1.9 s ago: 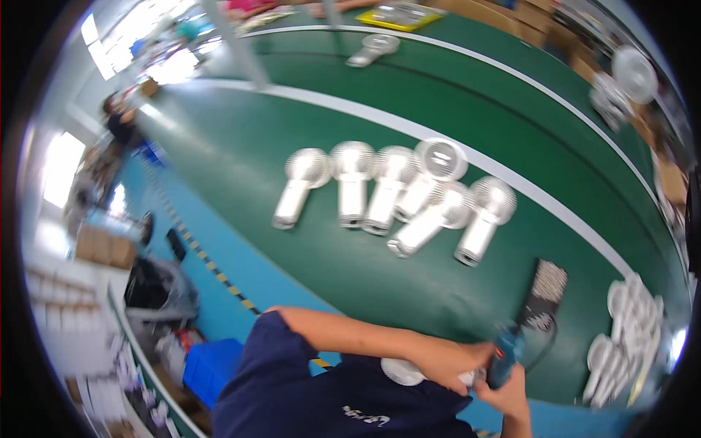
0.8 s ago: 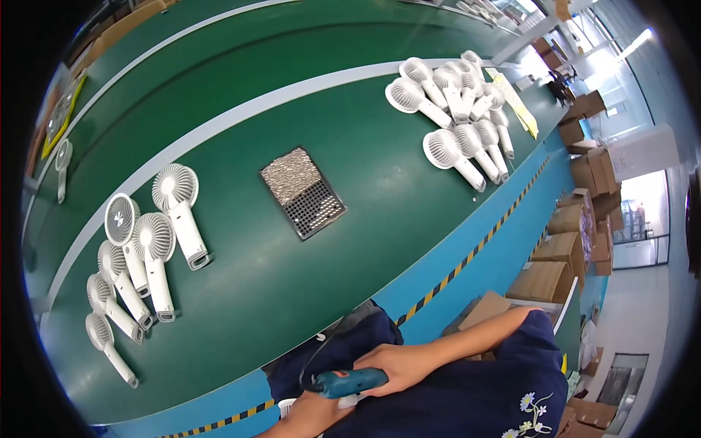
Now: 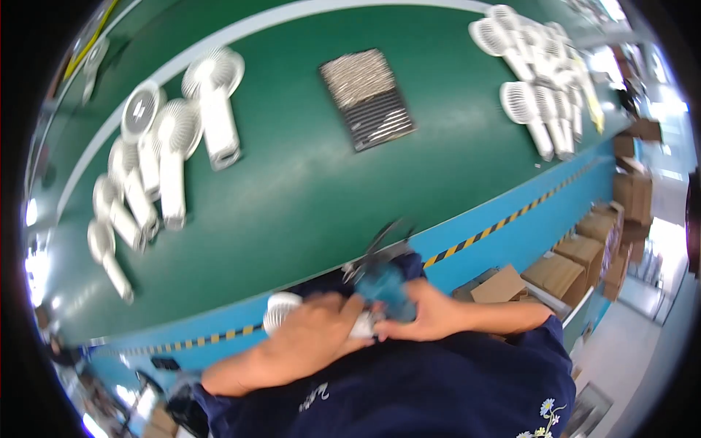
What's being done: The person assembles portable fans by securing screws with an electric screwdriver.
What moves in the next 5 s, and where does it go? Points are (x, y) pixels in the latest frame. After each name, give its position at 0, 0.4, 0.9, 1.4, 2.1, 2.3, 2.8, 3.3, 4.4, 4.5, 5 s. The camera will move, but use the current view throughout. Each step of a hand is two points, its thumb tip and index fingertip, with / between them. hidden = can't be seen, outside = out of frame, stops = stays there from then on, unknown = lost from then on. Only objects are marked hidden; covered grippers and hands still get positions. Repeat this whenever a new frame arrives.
teal electric screwdriver: (386, 290) (434, 254) (412, 294) (409, 246) (595, 172) (583, 147) (579, 111) hidden (558, 149) (565, 117) (521, 123)
white handheld fan: (301, 315) (289, 243) (272, 229) (279, 205) (592, 124) (576, 109) (563, 78) hidden hidden hidden hidden
white handheld fan: (94, 65) (94, 65) (94, 65) (94, 65) (94, 65) (94, 65) (94, 65) (94, 65) (155, 16) (173, 45) (271, 115)
left hand: (365, 342)/(353, 310) (280, 310)/(280, 293) (328, 268)/(309, 229) (314, 242)/(315, 209) (360, 274)/(362, 220) (338, 266)/(352, 222) (344, 268)/(342, 228) (357, 242)/(381, 202) (145, 30)/(162, 17) (155, 73)/(184, 48) (256, 147)/(298, 129)
right hand: (380, 329)/(379, 315) (370, 289)/(380, 275) (343, 291)/(342, 279) (344, 270)/(347, 263) (594, 157)/(590, 156) (582, 133)/(580, 135) (570, 100)/(569, 104) (607, 136)/(599, 133) (555, 191)/(557, 106) (576, 169)/(554, 67) (554, 198)/(449, 50)

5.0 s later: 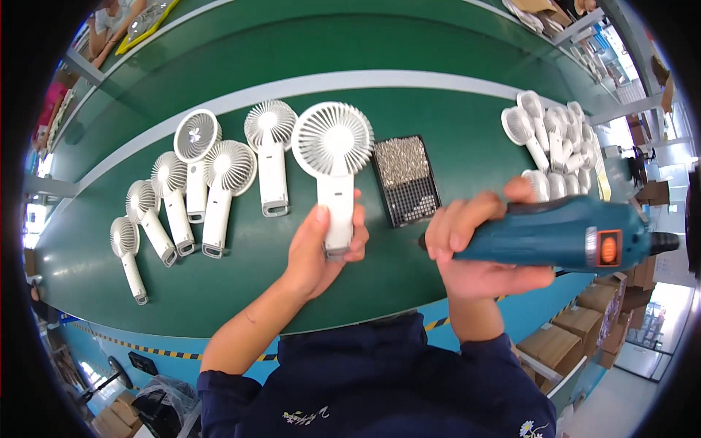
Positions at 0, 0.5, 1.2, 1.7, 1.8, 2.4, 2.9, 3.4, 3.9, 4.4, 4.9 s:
teal electric screwdriver: (542, 235) (525, 181) (515, 190) (517, 198) (513, 196) (507, 177) (506, 175) (503, 167) (487, 286) (470, 259) (466, 253)
left hand: (320, 201)/(357, 193) (324, 189)/(353, 190) (365, 221)/(355, 204) (384, 232)/(366, 211) (381, 233)/(365, 214) (379, 235)/(366, 218) (379, 237)/(364, 217) (384, 242)/(368, 215) (340, 190)/(360, 204) (335, 191)/(357, 204) (334, 192)/(356, 204)
right hand: (555, 290)/(503, 169) (545, 224)/(491, 132) (551, 225)/(497, 143) (557, 232)/(511, 145) (556, 225)/(502, 143) (548, 195)/(494, 137) (550, 190)/(496, 132) (544, 183)/(488, 130) (494, 294)/(484, 246) (459, 296)/(443, 208) (443, 279)/(437, 212)

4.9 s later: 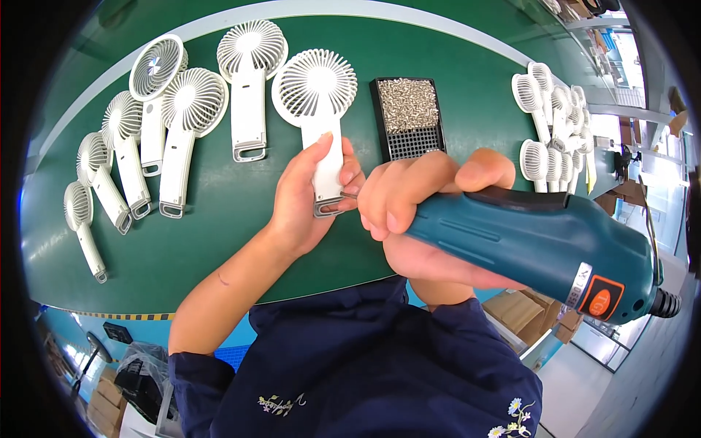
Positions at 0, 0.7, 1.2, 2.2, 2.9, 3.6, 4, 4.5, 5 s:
teal electric screwdriver: (520, 241) (559, 152) (545, 140) (546, 151) (530, 138) (525, 135) (531, 145) (514, 267) (505, 262)
left hand: (323, 132)/(349, 149) (321, 136)/(344, 146) (341, 148)/(351, 142) (366, 163)/(357, 140) (368, 164)/(358, 142) (374, 176)/(359, 153) (362, 155)/(360, 152) (323, 126)/(352, 145) (324, 130)/(360, 144)
right hand: (482, 265)/(491, 183) (578, 199)/(553, 105) (561, 182)/(518, 93) (569, 192)/(533, 105) (564, 166)/(525, 108) (563, 160)/(523, 101) (571, 175)/(536, 106) (535, 316)/(525, 204) (499, 302)/(477, 197)

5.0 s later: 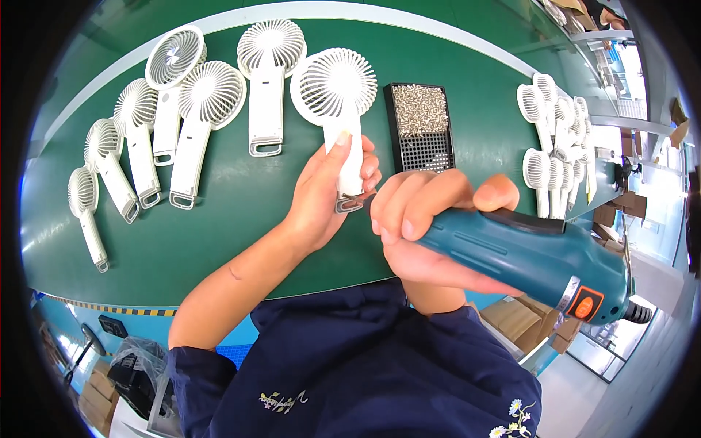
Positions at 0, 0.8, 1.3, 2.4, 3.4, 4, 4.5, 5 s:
teal electric screwdriver: (515, 256) (409, 180) (395, 178) (413, 223) (426, 234) (580, 252) (571, 222) (571, 218)
white handheld fan: (341, 118) (311, 121) (305, 123) (316, 168) (371, 177) (589, 210) (579, 183) (572, 179)
left hand: (339, 130)/(372, 146) (320, 136)/(356, 143) (334, 134)/(344, 146) (353, 181)/(358, 198) (404, 201)/(406, 208) (605, 404)/(593, 412) (571, 430)/(608, 386) unknown
right hand: (508, 296)/(491, 195) (348, 216)/(364, 196) (347, 203)/(342, 200) (358, 248)/(351, 241) (384, 258)/(380, 248) (579, 241)/(576, 240) (574, 205)/(571, 206) (573, 205)/(566, 210)

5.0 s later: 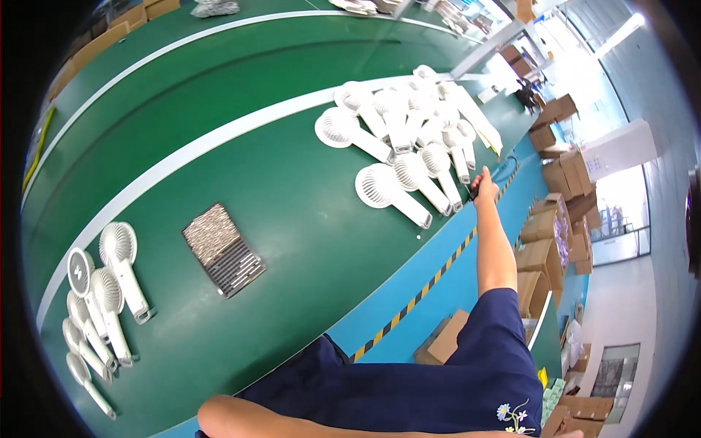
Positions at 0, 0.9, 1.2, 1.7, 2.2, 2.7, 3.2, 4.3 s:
teal electric screwdriver: (491, 178) (400, 329) (306, 264) (309, 192) (296, 206) (289, 219) (288, 202) (292, 206)
white handheld fan: (124, 267) (124, 267) (124, 267) (127, 262) (152, 269) (158, 264) (154, 266) (166, 265)
right hand: (484, 165)/(480, 175) (418, 353)/(380, 285) (351, 296)/(276, 202) (312, 208)/(282, 163) (316, 227)/(261, 178) (334, 240)/(257, 183) (328, 216)/(258, 176) (342, 200)/(270, 177)

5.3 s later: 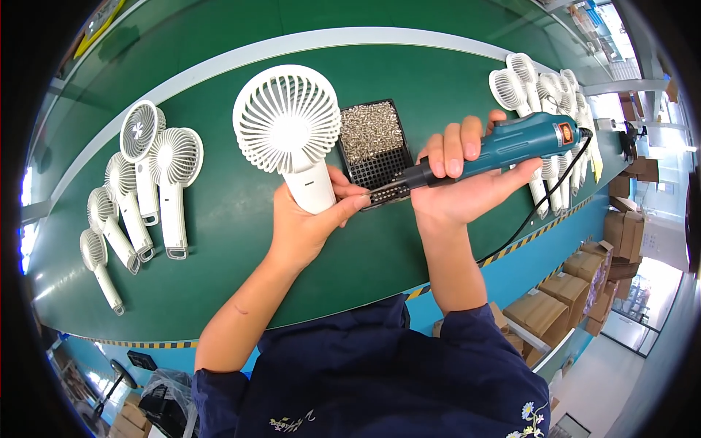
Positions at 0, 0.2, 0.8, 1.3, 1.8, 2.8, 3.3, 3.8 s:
teal electric screwdriver: (498, 150) (497, 150) (498, 150) (496, 147) (524, 179) (438, 231) (415, 217) (508, 257)
white handheld fan: (298, 145) (298, 146) (298, 143) (299, 143) (302, 142) (274, 136) stops
left hand: (359, 202)/(345, 181) (363, 201)/(350, 184) (363, 198)/(350, 181) (363, 199)/(350, 182) (328, 168)/(341, 169) (256, 149)/(303, 139) stops

